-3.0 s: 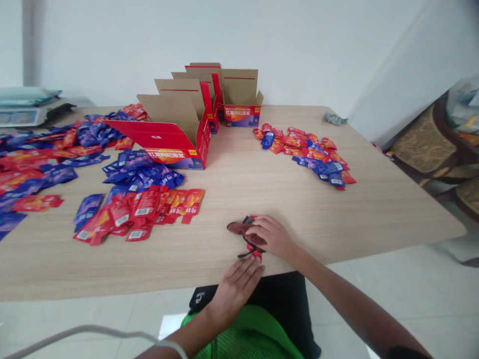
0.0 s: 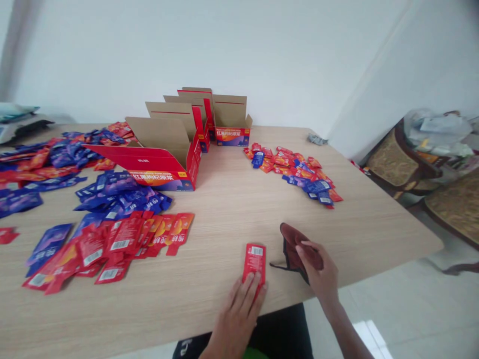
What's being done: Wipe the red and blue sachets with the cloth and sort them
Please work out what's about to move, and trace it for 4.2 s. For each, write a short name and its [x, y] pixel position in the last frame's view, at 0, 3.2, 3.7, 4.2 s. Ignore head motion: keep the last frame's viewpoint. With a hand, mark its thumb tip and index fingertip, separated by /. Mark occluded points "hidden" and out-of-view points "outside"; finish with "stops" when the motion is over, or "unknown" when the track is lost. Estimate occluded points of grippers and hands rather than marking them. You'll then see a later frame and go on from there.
dark brown cloth: [296, 249] [294, 260] hidden hidden
blue sachet: [294, 181] [294, 181] [288, 176] [286, 199]
left hand: [263, 315]/[266, 284] [288, 222]/[284, 223] [301, 187]/[298, 176] [280, 205]/[279, 205]
right hand: [300, 250]/[303, 244] [298, 257]/[298, 253] unknown

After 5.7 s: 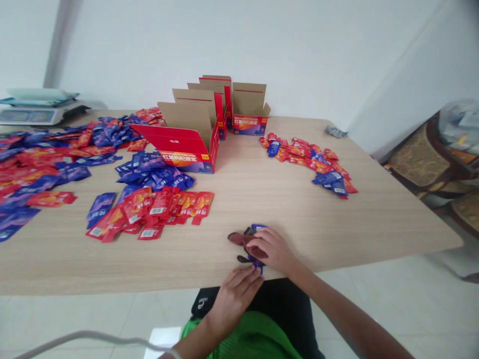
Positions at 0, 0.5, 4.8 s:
dark brown cloth: [244, 242] [262, 216] [306, 232]
left hand: [256, 289]/[265, 280] [254, 287]/[265, 280] [311, 194]/[311, 194]
right hand: [252, 250]/[247, 247] [265, 225]/[262, 218] [311, 233]/[309, 231]

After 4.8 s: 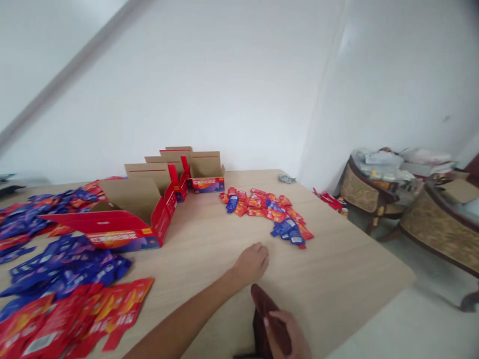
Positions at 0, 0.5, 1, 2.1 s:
dark brown cloth: [266, 319] hidden hidden [237, 315]
blue sachet: [281, 229] [289, 224] [255, 229] outside
left hand: [267, 257]/[269, 256] [289, 233]/[284, 224] [250, 228]/[250, 234] outside

